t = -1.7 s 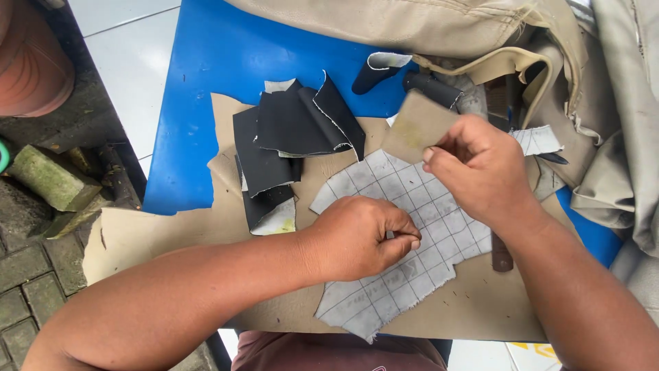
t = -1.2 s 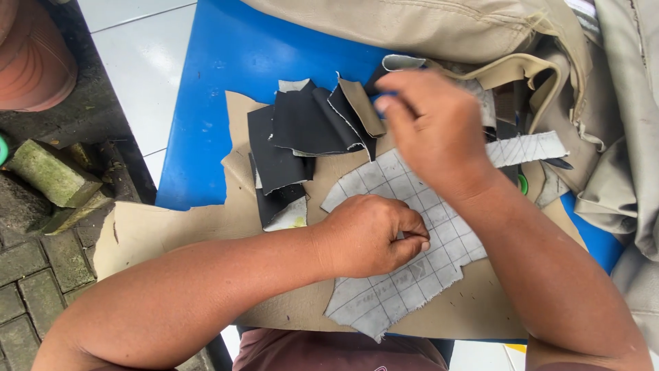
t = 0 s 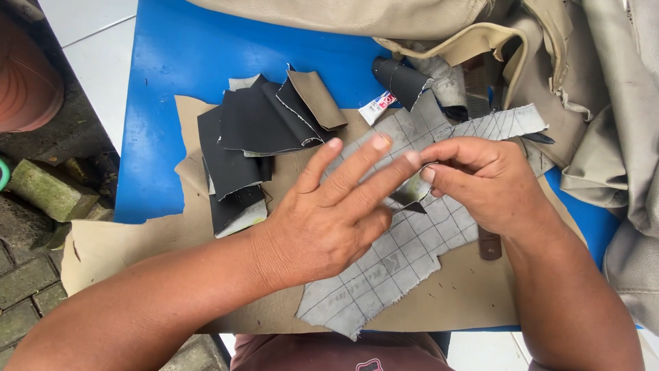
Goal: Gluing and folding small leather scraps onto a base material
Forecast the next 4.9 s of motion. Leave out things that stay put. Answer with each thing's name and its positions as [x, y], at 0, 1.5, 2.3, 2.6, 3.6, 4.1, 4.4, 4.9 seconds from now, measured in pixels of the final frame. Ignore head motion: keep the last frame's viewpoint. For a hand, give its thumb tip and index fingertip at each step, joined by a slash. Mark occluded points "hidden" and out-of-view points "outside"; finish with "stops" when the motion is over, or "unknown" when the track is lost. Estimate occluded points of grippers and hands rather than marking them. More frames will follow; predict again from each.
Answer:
black leather piece with grey backing: [411, 192] [394, 193] [396, 180] [392, 174] [382, 174] [386, 172] [385, 170] [395, 169]
left hand: [387, 201]/[394, 194] [368, 199]/[362, 207] [360, 194]/[368, 173] [362, 180]/[368, 169] [368, 187]/[349, 188] [364, 188]/[345, 187] [361, 182]/[343, 191] [375, 192]/[373, 198]
right hand: [425, 171]/[416, 157] [431, 177]/[415, 168] [412, 189]/[437, 196] [407, 183]/[425, 191] [403, 178]/[387, 167] [419, 182]/[399, 174] [404, 194]/[403, 171] [482, 174]/[418, 129]

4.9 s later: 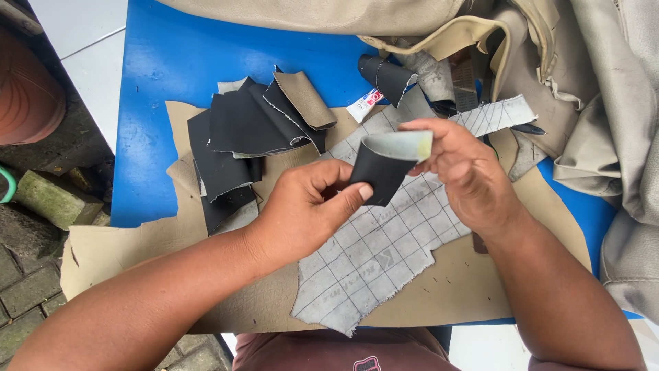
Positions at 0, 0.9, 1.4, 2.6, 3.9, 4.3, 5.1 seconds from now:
black leather piece with grey backing: [385, 167] [362, 168] [369, 192] [379, 185] [370, 210] [365, 215] [365, 221]
left hand: [366, 190]/[364, 196] [345, 159]/[353, 173] [364, 183]/[375, 174] [377, 212]/[375, 185] [351, 203]/[376, 190] [361, 224]/[363, 210] [344, 229]/[389, 189]
right hand: [466, 168]/[407, 126] [389, 174]/[388, 168] [382, 178]/[391, 182] [394, 172]/[388, 155] [376, 190]/[375, 181] [373, 197]/[372, 188] [369, 203]/[371, 203]

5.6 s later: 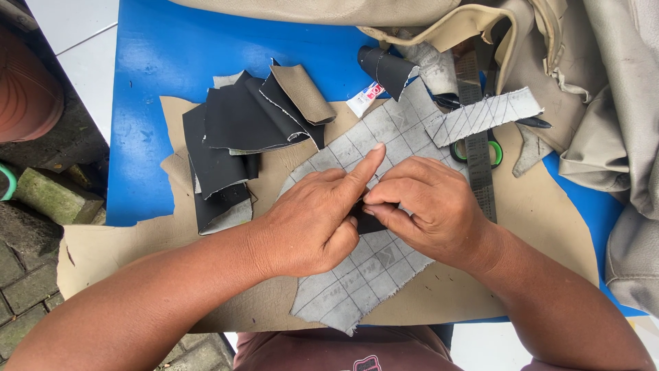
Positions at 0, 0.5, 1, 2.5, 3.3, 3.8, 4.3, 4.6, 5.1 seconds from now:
black leather piece with grey backing: [369, 218] [368, 220] [375, 196] [374, 190] [376, 194] [376, 192] [375, 186] [375, 184] [376, 177]
left hand: [343, 221]/[378, 148] [342, 214]/[374, 142] [355, 192]/[364, 129] [375, 200]/[375, 174] [365, 191]/[364, 186] [369, 194]/[368, 186] [364, 191]/[373, 174] [365, 186]/[375, 180] [375, 195]/[361, 203]
right hand: [366, 200]/[371, 198] [365, 196]/[367, 202] [368, 195]/[373, 176] [378, 186]/[385, 179] [376, 190]/[377, 177] [382, 186]/[384, 183] [377, 186]/[382, 168] [368, 200]/[372, 165] [380, 188]/[390, 172]

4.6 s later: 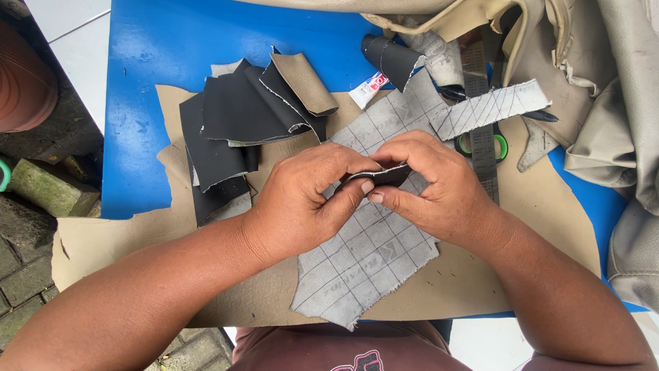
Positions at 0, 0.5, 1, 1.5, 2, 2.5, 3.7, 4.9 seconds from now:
black leather piece with grey backing: [378, 177] [379, 170] [381, 183] [383, 166] [394, 150] [393, 164] [383, 165] [381, 172]
left hand: [367, 179]/[378, 173] [377, 189]/[362, 197] [363, 187]/[380, 169] [365, 171]/[370, 164] [364, 169]/[371, 144] [360, 169]/[366, 141] stops
right hand: [370, 194]/[375, 158] [382, 181]/[393, 165] [384, 196]/[390, 172] [382, 191]/[389, 157] [393, 167]/[396, 137] [411, 191]/[397, 134] [392, 183]/[384, 142] [394, 173]/[393, 133]

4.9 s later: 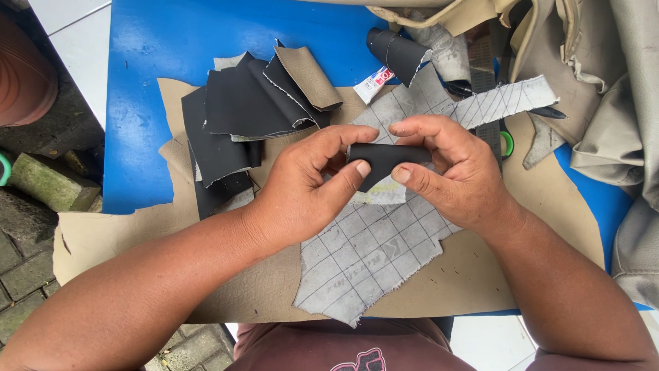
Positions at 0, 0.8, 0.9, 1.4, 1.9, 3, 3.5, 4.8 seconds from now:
black leather piece with grey backing: [384, 169] [375, 172] [380, 166] [386, 176] [380, 180] [378, 179] [383, 175] [365, 178]
left hand: [361, 165]/[373, 136] [362, 168]/[371, 127] [372, 174]/[363, 114] [366, 170]/[389, 150] [365, 168]/[371, 165] [367, 168]/[383, 158] [367, 168]/[384, 147] [373, 176]/[366, 179]
right hand: [398, 170]/[397, 129] [395, 179]/[395, 151] [402, 170]/[410, 150] [393, 173]/[409, 140] [400, 156]/[410, 150] [395, 164]/[417, 145] [397, 160]/[406, 149] [386, 184]/[383, 173]

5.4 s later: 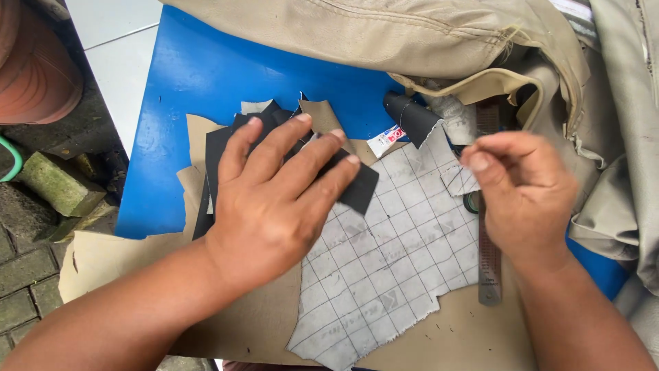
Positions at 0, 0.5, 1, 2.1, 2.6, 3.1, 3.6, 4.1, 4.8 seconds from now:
black leather piece with grey backing: [352, 185] [338, 180] [326, 176] stops
rolled black leather piece: [413, 117] [413, 117] [424, 248] [389, 209] [372, 231] [378, 243] [396, 229] [392, 230] [391, 224]
left hand: [343, 172]/[351, 162] [377, 237]/[379, 187] [388, 274]/[405, 238] [382, 239]/[399, 203] [374, 247]/[391, 235] [365, 259]/[381, 221] [378, 247]/[416, 243] [359, 264]/[403, 229] [368, 248]/[384, 208]
right hand: [475, 154]/[482, 143] [431, 163]/[434, 130] [432, 223]/[436, 215] [387, 267]/[383, 271] [395, 226]/[388, 229] [419, 213]/[416, 211] [441, 162]/[439, 161] [412, 293]/[422, 261] [419, 234]/[422, 230]

